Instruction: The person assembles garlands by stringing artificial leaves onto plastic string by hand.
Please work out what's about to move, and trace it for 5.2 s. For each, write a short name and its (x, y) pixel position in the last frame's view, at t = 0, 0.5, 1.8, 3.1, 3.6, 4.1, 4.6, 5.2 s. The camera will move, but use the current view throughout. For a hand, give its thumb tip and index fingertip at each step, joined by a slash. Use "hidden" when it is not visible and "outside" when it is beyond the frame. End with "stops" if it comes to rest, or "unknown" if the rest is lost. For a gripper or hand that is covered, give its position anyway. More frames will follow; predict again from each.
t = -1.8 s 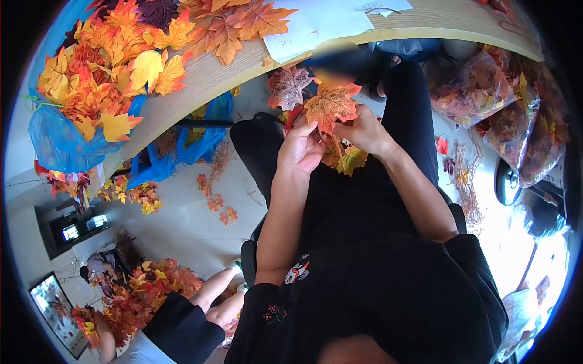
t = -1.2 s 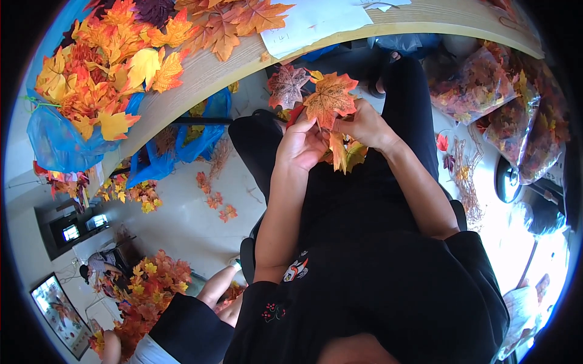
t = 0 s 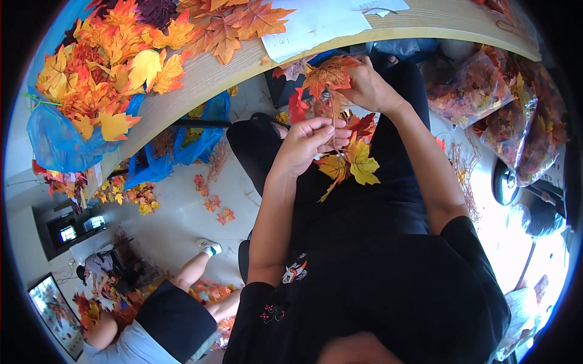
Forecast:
artificial maple leaf garland: (335, 123) (319, 130) (327, 144) (311, 112) (313, 111) (316, 114) (312, 131) (312, 138)
left hand: (333, 126)/(343, 124) (305, 110)/(313, 106) (323, 98)/(325, 98) (323, 111)/(325, 115) (326, 114)/(325, 120) (325, 115)/(327, 121) (337, 123)/(332, 121) (328, 101)/(331, 106)
right hand: (337, 89)/(335, 78) (331, 128)/(339, 119) (341, 132)/(341, 131) (338, 124)/(338, 122) (338, 124)/(338, 121) (341, 127)/(340, 125) (348, 124)/(344, 120) (334, 104)/(333, 103)

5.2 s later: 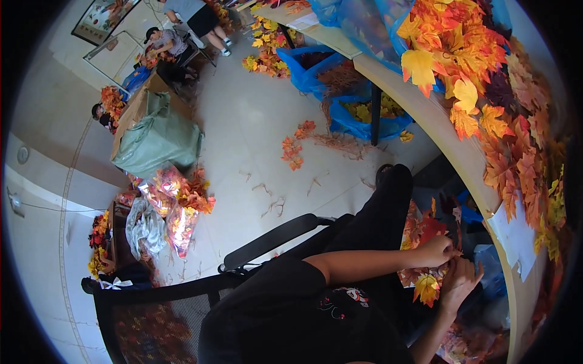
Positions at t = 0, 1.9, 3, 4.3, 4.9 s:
artificial maple leaf garland: (425, 250) (451, 250) (432, 237) (440, 252) (437, 253)
left hand: (454, 252)/(450, 254) (449, 237)/(449, 239) (438, 231)/(441, 236) (457, 249)/(457, 251) (454, 255)/(455, 256)
right hand: (458, 261)/(458, 260) (446, 262)/(450, 265) (425, 257)/(423, 262) (469, 270)/(466, 269) (447, 270)/(448, 268)

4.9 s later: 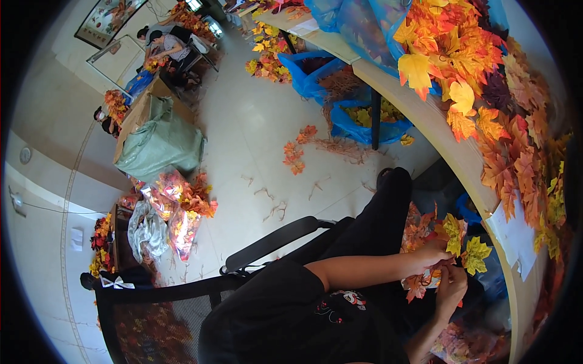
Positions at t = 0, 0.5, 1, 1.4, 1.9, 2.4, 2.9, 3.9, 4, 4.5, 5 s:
artificial maple leaf garland: (437, 253) (437, 255) (440, 253) (442, 267) (447, 259) (443, 263) (442, 260) (434, 259) (435, 257) (445, 257) (435, 220)
left hand: (454, 255)/(455, 255) (449, 259)/(453, 257) (454, 258)/(456, 258) (452, 270)/(454, 270) (451, 256)/(451, 256) (448, 252)/(447, 256) (448, 249)/(448, 253) (437, 253)/(441, 253) (438, 253)/(443, 254) (440, 263)/(439, 265) (448, 232)/(451, 243)
right hand: (447, 269)/(448, 267) (448, 267)/(449, 267) (449, 266)/(449, 268) (451, 275)/(446, 280) (446, 270)/(447, 269) (443, 261)/(438, 263) (444, 261)/(440, 262) (437, 268)/(435, 270) (438, 268)/(434, 270) (453, 258)/(455, 257) (440, 253)/(452, 247)

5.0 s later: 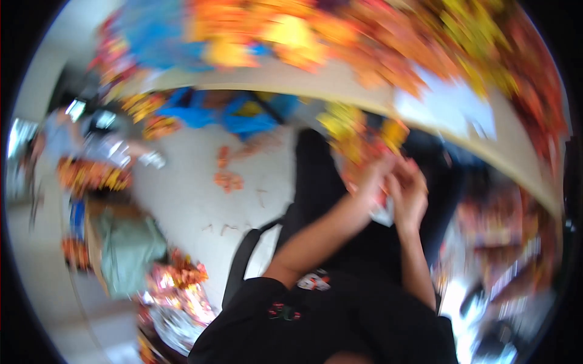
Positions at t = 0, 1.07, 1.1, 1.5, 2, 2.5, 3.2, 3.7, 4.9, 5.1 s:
artificial maple leaf garland: (366, 153) (386, 165) (386, 165) (387, 173) (389, 166) (377, 165) (378, 161) (402, 159) stops
left hand: (386, 155)/(397, 161) (420, 169)/(409, 168) (417, 169)/(406, 168) (414, 170)/(408, 167) (408, 171)/(399, 170) (408, 158)/(403, 164) (378, 136)/(379, 141) (397, 163)/(396, 167) (402, 170)/(400, 173) (403, 171)/(400, 173)
right hand: (392, 177)/(401, 164) (406, 173)/(409, 166) (403, 174)/(405, 166) (399, 180)/(396, 174) (396, 184)/(398, 182) (396, 171)/(401, 170) (423, 164)/(423, 162) (407, 181)/(407, 177) (407, 183)/(402, 180) (407, 184)/(401, 184)

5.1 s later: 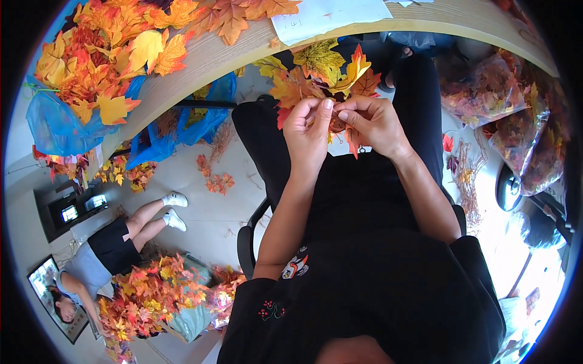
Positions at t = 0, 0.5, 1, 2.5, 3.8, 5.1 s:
artificial maple leaf garland: (324, 93) (326, 89) (332, 87) (338, 110) (334, 98) (324, 109)
left hand: (328, 101)/(329, 105) (336, 108)/(336, 111) (341, 110)/(334, 99) (319, 103)/(322, 101) (300, 95)/(310, 96) (306, 105)/(311, 104)
right hand: (344, 112)/(338, 115) (344, 111)/(338, 114) (346, 79)/(345, 81) (341, 77)/(338, 69) (333, 125)/(329, 122) (331, 119)/(331, 112)

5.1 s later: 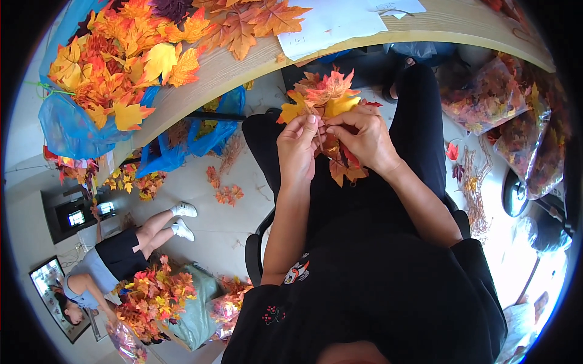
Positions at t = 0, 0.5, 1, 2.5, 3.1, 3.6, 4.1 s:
left hand: (312, 116)/(317, 115) (325, 122)/(326, 120) (331, 119)/(334, 117) (326, 95)/(326, 101) (331, 108)/(332, 106) (311, 99)/(313, 99) (319, 107)/(328, 108)
right hand: (336, 129)/(336, 122) (336, 131)/(336, 126) (337, 129)/(335, 129) (352, 124)/(357, 117) (353, 130)/(354, 127) (353, 116)/(353, 113) (348, 122)/(347, 122)

